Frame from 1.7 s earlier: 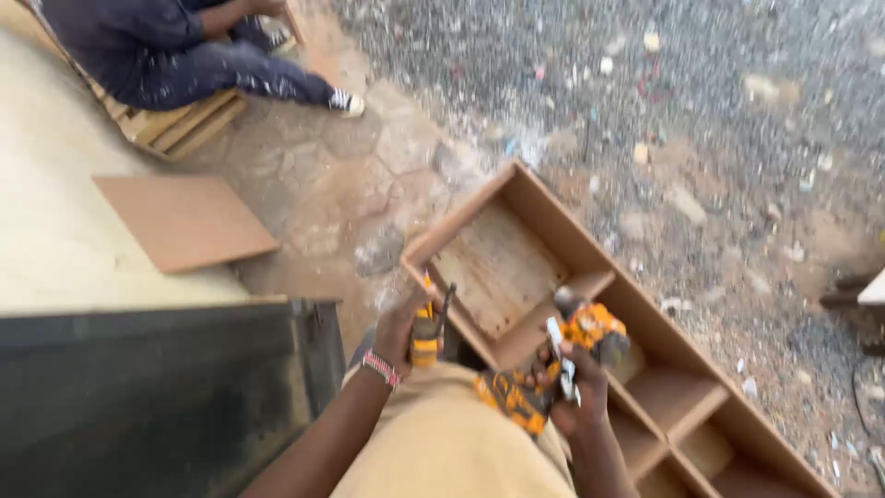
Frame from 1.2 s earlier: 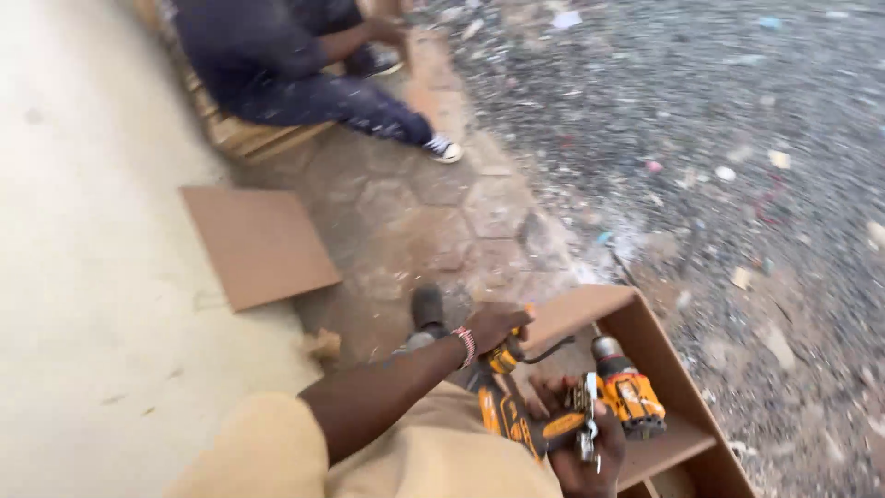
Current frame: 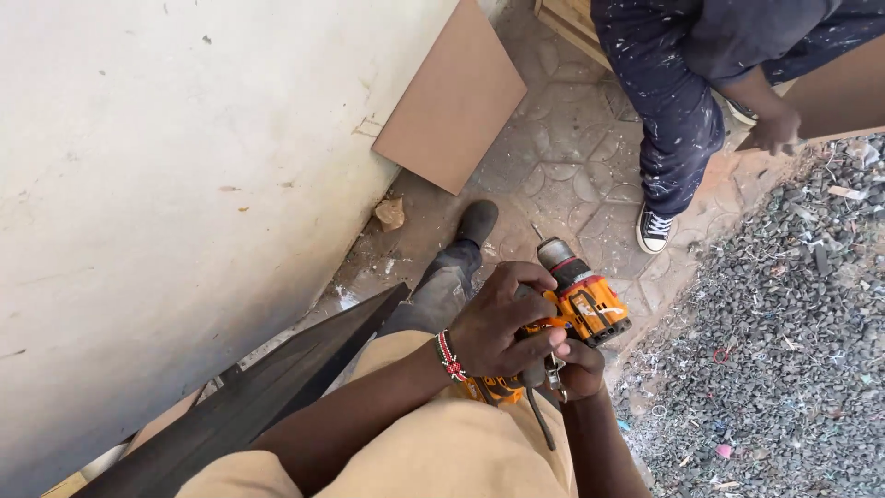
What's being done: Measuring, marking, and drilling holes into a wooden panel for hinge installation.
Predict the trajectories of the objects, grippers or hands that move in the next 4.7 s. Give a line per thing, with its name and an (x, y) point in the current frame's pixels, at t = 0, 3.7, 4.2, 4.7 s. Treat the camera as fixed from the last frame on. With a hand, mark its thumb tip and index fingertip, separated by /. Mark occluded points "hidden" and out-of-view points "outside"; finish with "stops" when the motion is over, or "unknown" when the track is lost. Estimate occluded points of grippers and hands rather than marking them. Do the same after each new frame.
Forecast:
orange cordless drill: (578, 311) outside hidden hidden
black and orange tape measure: (542, 332) outside hidden hidden
orange pencil: (550, 322) outside hidden hidden
thin steel driver bit: (536, 231) outside hidden hidden
right hand: (557, 341)/(548, 326) outside unknown

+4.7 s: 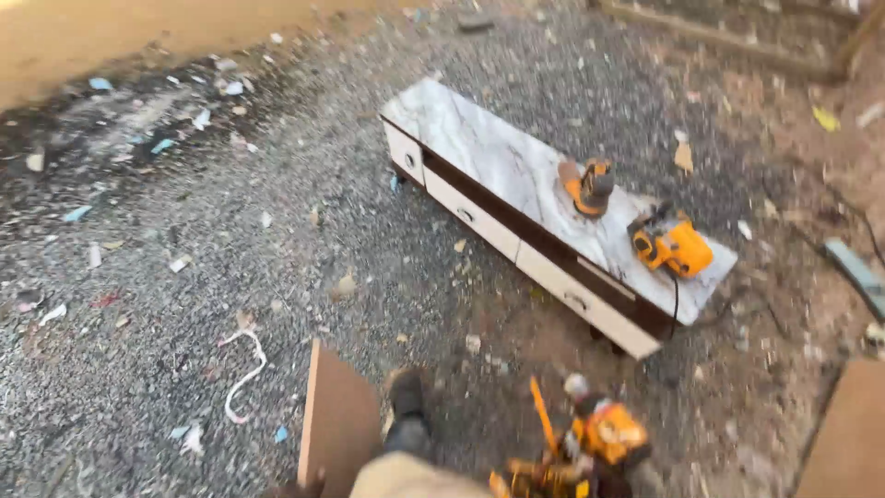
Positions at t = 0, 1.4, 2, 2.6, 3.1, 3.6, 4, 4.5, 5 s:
orange cordless drill: hidden (543, 158) (472, 144) (484, 169) (513, 195) (528, 175) (519, 191) (548, 196) (552, 199)
square brown wooden panel: hidden (512, 55) (522, 78) (509, 115) (498, 128) stops
black and orange tape measure: hidden (513, 171) (444, 154) (452, 176) (491, 200) (506, 177) (517, 183) (529, 190) (553, 186)
orange pencil: hidden (547, 178) (482, 165) (487, 186) (517, 208) (534, 190) (537, 207) (568, 212) (570, 209)
silver cabinet hinge: hidden (534, 146) (467, 134) (475, 159) (508, 185) (520, 164) (531, 173) (543, 183) hidden

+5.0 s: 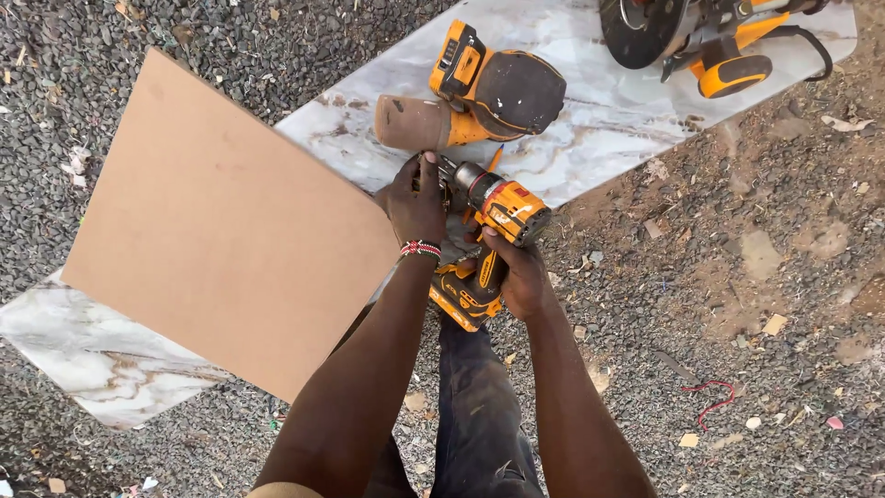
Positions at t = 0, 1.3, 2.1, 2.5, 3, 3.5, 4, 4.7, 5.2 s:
orange cordless drill: (495, 235) (463, 405) (397, 425) (383, 435) (448, 429) (471, 420) (471, 416) (448, 440) (398, 476)
black and orange tape measure: (436, 191) (410, 203) stops
orange pencil: (492, 163) (482, 184) stops
red-tipped hinge boring bit: hidden (492, 209) (492, 209) (492, 209) (492, 209) (492, 209) (499, 213) (413, 306) (360, 357)
left hand: (430, 149)/(426, 152) (393, 274)/(420, 342) (320, 307)/(337, 368) (329, 313)/(332, 369) (460, 221)/(437, 234) (479, 181)/(481, 167) (492, 224)/(496, 211) (418, 312)/(427, 296) (362, 376)/(372, 357)
right hand: (484, 234)/(481, 215) (445, 393)/(431, 405) (374, 416)/(359, 428) (356, 429)/(358, 449) (433, 413)/(419, 408) (454, 411)/(441, 404) (456, 407)/(442, 400) (427, 429)/(425, 389) (375, 457)/(353, 443)

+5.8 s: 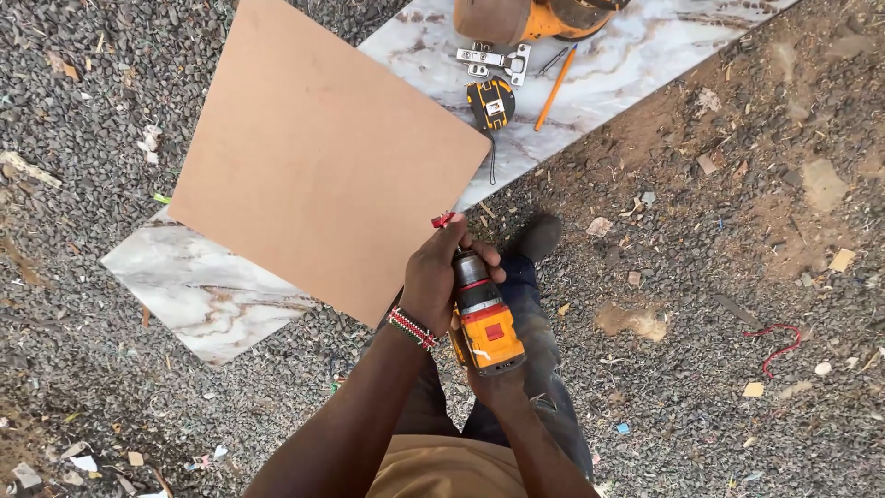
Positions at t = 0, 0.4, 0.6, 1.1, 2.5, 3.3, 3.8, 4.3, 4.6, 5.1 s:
orange cordless drill: (485, 329) (492, 340) (492, 344) (493, 346) (535, 290) (692, 66) (691, 50) stops
square brown wooden panel: (321, 159) (321, 159) (321, 159) (321, 159) (321, 159) (321, 159) (321, 159) (321, 159) (305, 181) (300, 186)
orange pencil: (555, 89) (555, 89) (555, 89) (555, 89) (555, 89) (555, 89) (553, 90) (458, 99) (427, 113) (439, 185)
silver cabinet hinge: (495, 59) (495, 59) (495, 59) (495, 59) (495, 59) (504, 63) (429, 75) (422, 287) (404, 291) (348, 308)
red-tipped hinge boring bit: (447, 224) (464, 226) (471, 226) (457, 244) (482, 201) outside outside hidden hidden hidden
left hand: (459, 225)/(467, 243) (481, 221)/(493, 252) (485, 224)/(494, 256) (476, 239)/(476, 275) (499, 241)/(519, 238) (489, 72)/(486, 51) (423, 93)/(412, 81) (433, 301)/(424, 302) (415, 294)/(413, 304) (365, 315)/(360, 321)
right hand: (435, 340)/(462, 328) (449, 353)/(477, 328) (463, 356)/(490, 323) (481, 345)/(493, 331) (507, 286)/(503, 291) (647, 49)/(684, 56) (550, 85)/(565, 85) (461, 117)/(460, 91) (411, 159)/(428, 103) (410, 220)/(446, 187)

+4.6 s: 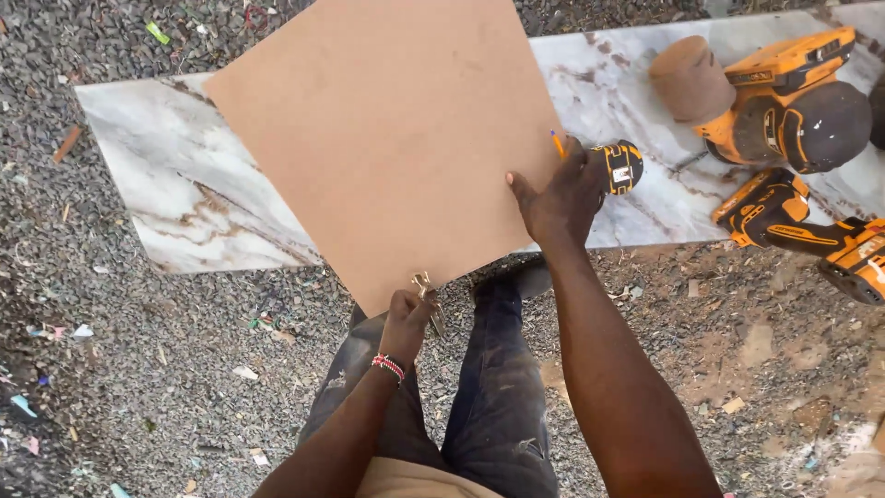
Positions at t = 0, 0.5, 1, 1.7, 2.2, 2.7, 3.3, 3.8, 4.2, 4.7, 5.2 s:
square brown wooden panel: (394, 138) (396, 141) (387, 198) stops
orange pencil: (559, 145) (517, 218) (533, 254) (538, 302) (508, 297) (484, 296) (476, 294) (472, 294) (502, 275) (359, 284) (285, 296)
silver cabinet hinge: (425, 293) (352, 282) (439, 307) (467, 300) (466, 296) (466, 291) (466, 291) (464, 290) (382, 303) (320, 284) (315, 281)
left hand: (437, 304)/(424, 310) (368, 296)/(359, 298) (449, 326)/(428, 298) (479, 315)/(472, 295) (476, 310)/(466, 292) (476, 305)/(467, 290) (476, 307)/(468, 289) (474, 307)/(468, 289) (391, 316)/(385, 301) (325, 301)/(318, 283) (319, 296)/(312, 278)
right hand: (514, 179)/(572, 141) (474, 233)/(527, 221) (543, 270)/(539, 223) (526, 285)/(516, 283) (500, 294)/(496, 288) (480, 286)/(474, 282) (472, 284)/(466, 281) (470, 284)/(464, 282) (491, 267)/(495, 264) (352, 282)/(355, 277) (285, 291)/(283, 284)

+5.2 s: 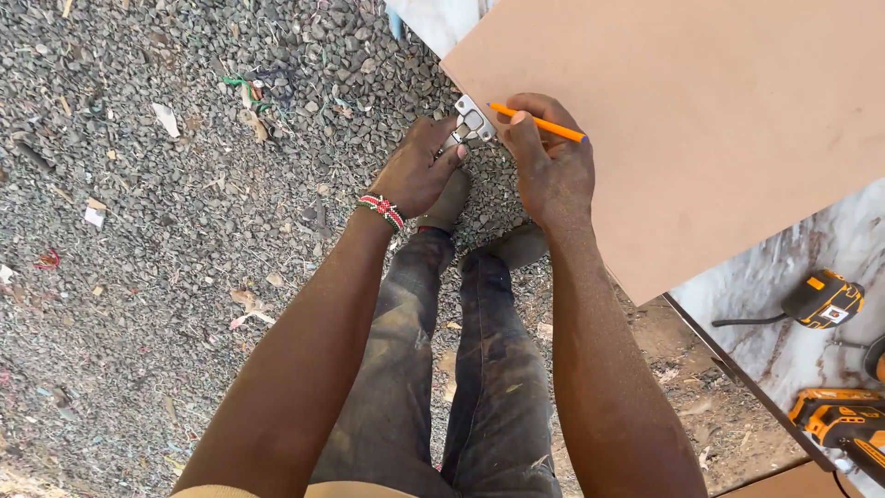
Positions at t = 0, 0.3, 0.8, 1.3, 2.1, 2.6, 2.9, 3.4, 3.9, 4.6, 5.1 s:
black and orange tape measure: (824, 299) (824, 299) (824, 299) (824, 299) (824, 299) (786, 353) (661, 322) (563, 282) (530, 155) stops
orange pencil: (538, 122) (521, 116) (523, 124) (540, 141) (884, 341) (833, 392) (715, 379) (667, 334) (694, 322) (665, 322) (637, 305)
silver cabinet hinge: (467, 123) (469, 123) (467, 121) (470, 124) (625, 205) (809, 270) stops
left hand: (465, 144)/(460, 115) (468, 144)/(462, 116) (468, 143)/(463, 116) (469, 148)/(461, 120) (622, 240)/(631, 187) (803, 336)/(816, 294) (696, 336)/(680, 324) (602, 319)/(583, 277) (561, 185)/(532, 163) (548, 175)/(528, 159) (547, 172)/(526, 160)
right hand: (520, 114)/(508, 100) (507, 110)/(492, 101) (508, 118)/(494, 110) (518, 133)/(507, 126) (813, 298)/outside (791, 342)/(856, 370) (686, 354)/(725, 358) (644, 337)/(632, 328) (671, 312)/(670, 306) (658, 291)/(651, 273) (624, 279)/(633, 273)

